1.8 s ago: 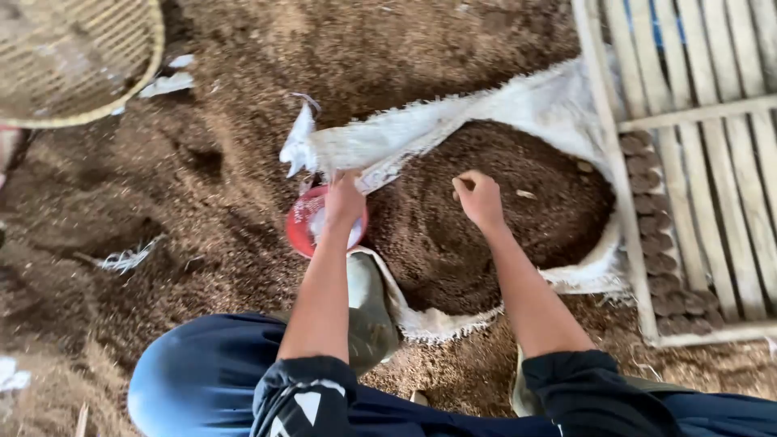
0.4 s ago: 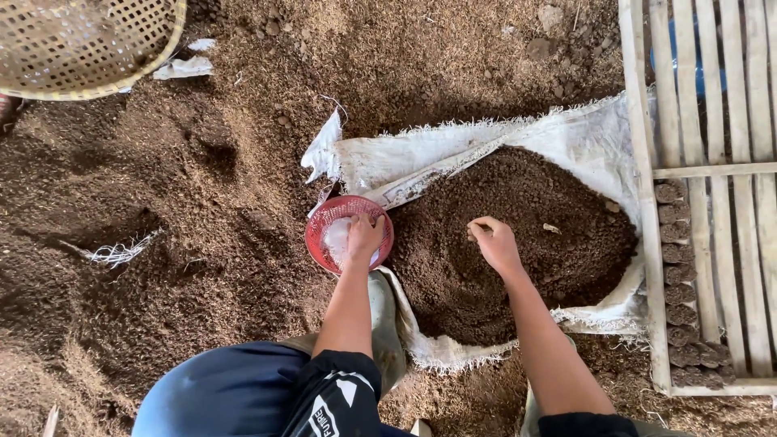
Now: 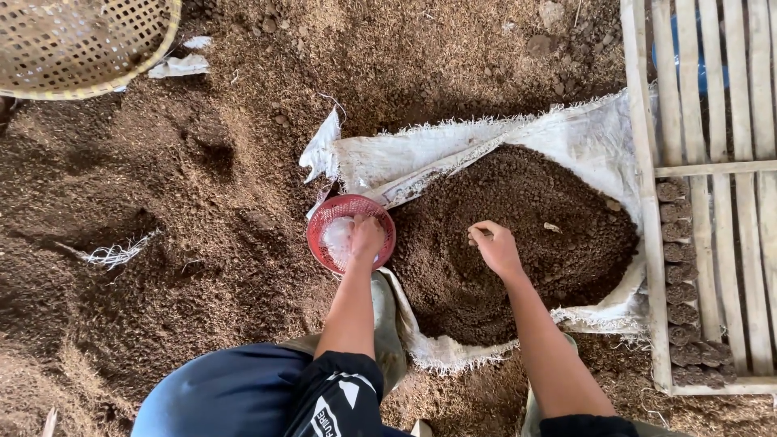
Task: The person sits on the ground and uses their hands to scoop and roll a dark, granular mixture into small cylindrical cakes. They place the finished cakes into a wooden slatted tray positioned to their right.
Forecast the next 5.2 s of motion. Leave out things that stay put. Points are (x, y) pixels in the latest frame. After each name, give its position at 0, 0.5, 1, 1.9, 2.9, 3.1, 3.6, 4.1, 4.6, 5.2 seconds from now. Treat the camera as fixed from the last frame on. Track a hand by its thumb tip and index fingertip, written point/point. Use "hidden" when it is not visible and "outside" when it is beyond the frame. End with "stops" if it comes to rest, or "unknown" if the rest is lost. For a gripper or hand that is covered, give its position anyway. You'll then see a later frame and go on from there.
small clear plastic seedling bag: hidden hidden hidden (456, 214) (498, 232) (500, 232) (502, 227) (516, 214) stops
left hand: (380, 228)/(376, 230) (397, 226)/(387, 228) (387, 235)/(390, 230) (447, 194)/(444, 190) (432, 292)/(429, 271) (429, 273)/(431, 274) (336, 243)/(321, 232) (522, 206)/(513, 185) (495, 208)/(496, 206) (499, 210)/(500, 204)
right hand: (475, 232)/(469, 231) (474, 233)/(471, 231) (477, 231)/(472, 230) (454, 214)/(461, 201) (503, 241)/(503, 239) (502, 242)/(502, 240) (503, 234)/(502, 227) (519, 218)/(521, 207) (529, 220)/(528, 216) (522, 214)/(521, 213)

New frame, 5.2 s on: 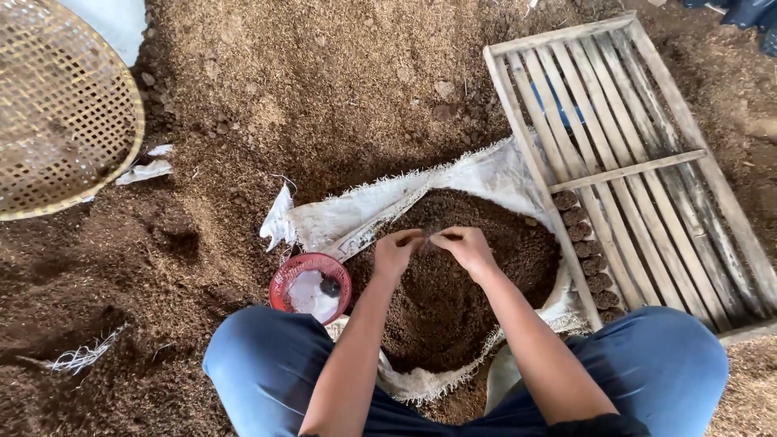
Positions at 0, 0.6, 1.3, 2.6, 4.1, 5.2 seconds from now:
small clear plastic seedling bag: (427, 238) (430, 230) (432, 234) (424, 244) (404, 246) (410, 250)
left hand: (419, 237)/(420, 233) (418, 234)/(421, 232) (434, 235)/(430, 227) (416, 244)/(424, 241) (406, 250)/(406, 244) (410, 256)/(410, 250)
right hand: (432, 235)/(435, 236) (432, 232)/(434, 233) (432, 232)/(429, 234) (429, 240)/(431, 241) (408, 262)/(401, 240) (433, 190)/(421, 208)

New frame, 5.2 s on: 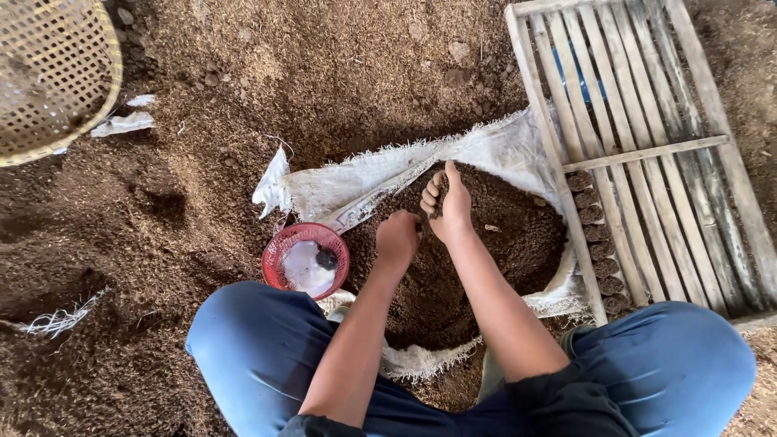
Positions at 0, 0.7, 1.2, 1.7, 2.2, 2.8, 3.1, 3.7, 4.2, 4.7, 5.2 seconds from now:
left hand: (417, 234)/(417, 227) (416, 233)/(416, 225) (414, 226)/(414, 219) (415, 224)/(416, 224) (414, 224)/(413, 227) (410, 228)/(413, 217) (406, 229)/(408, 219) (401, 233)/(404, 223) (419, 236)/(420, 226) (416, 236)/(418, 225) (415, 229)/(417, 225)
right hand: (452, 163)/(438, 183) (450, 159)/(442, 186) (419, 219)/(414, 202) (413, 222)/(408, 214) (413, 222)/(406, 214) (468, 213)/(467, 204) (447, 194)/(456, 181) (427, 225)/(425, 230) (458, 167)/(446, 188) (417, 198)/(422, 195) (410, 225)/(417, 225)

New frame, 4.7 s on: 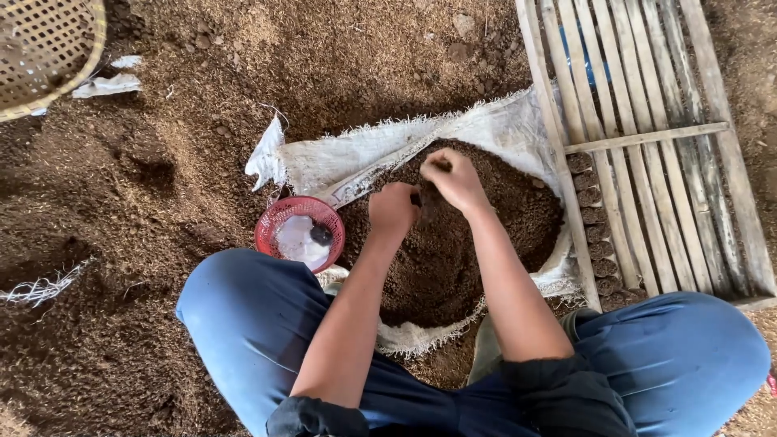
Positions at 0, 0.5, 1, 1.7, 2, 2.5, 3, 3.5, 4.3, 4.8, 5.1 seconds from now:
left hand: (415, 210)/(417, 199) (415, 203)/(417, 199) (415, 200)/(421, 189) (417, 198)/(420, 187) (416, 195)/(418, 187) (407, 195)/(410, 190) (410, 196)/(413, 190) (403, 198)/(410, 186) (406, 204)/(411, 193) (418, 210)/(422, 202) (412, 205)/(417, 200)
right hand: (419, 169)/(424, 166) (411, 197)/(417, 198) (418, 185)/(422, 195) (417, 192)/(417, 186) (419, 194)/(422, 192) (416, 193)/(415, 197) (417, 195)/(417, 199) (427, 194)/(422, 197) (432, 189)/(420, 217) (467, 139)/(450, 159) (464, 137)/(448, 156)

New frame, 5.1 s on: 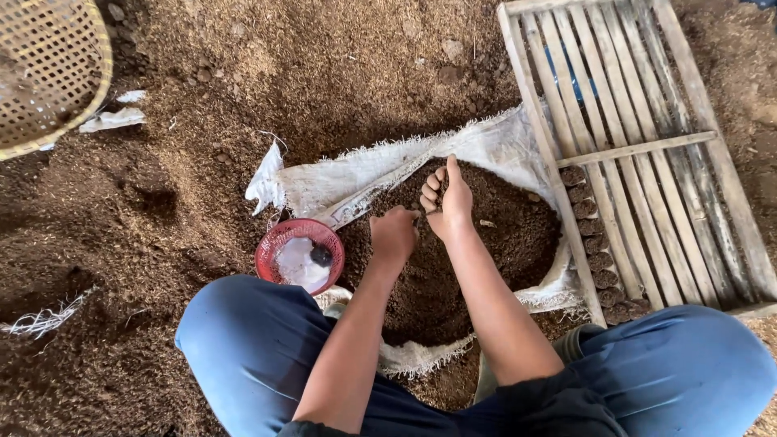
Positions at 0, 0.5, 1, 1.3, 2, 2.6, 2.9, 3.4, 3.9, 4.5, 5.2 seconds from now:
right hand: (456, 159)/(441, 178) (455, 156)/(444, 178) (422, 171)/(423, 184) (404, 217)/(412, 217) (408, 218)/(416, 215) (465, 216)/(459, 202) (460, 191)/(459, 174) (411, 212)/(412, 198) (442, 180)/(430, 195) (449, 149)/(436, 167) (414, 185)/(415, 186)

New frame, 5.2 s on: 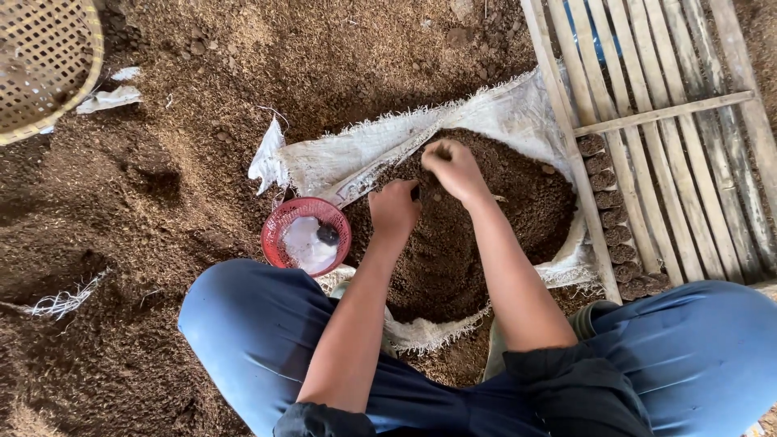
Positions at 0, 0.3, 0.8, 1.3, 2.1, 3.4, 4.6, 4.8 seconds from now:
left hand: (414, 203)/(416, 187) (412, 198)/(417, 183) (409, 200)/(417, 181) (415, 183)/(413, 177) (412, 185)/(412, 186) (405, 177)/(409, 178) (427, 181)/(420, 161) (425, 177)/(417, 164)
right hand: (421, 160)/(422, 161) (412, 192)/(413, 183) (409, 191)/(410, 184) (420, 180)/(414, 175) (417, 179)/(417, 172) (410, 177)/(405, 173) (416, 166)/(422, 161) (413, 167)/(422, 160)

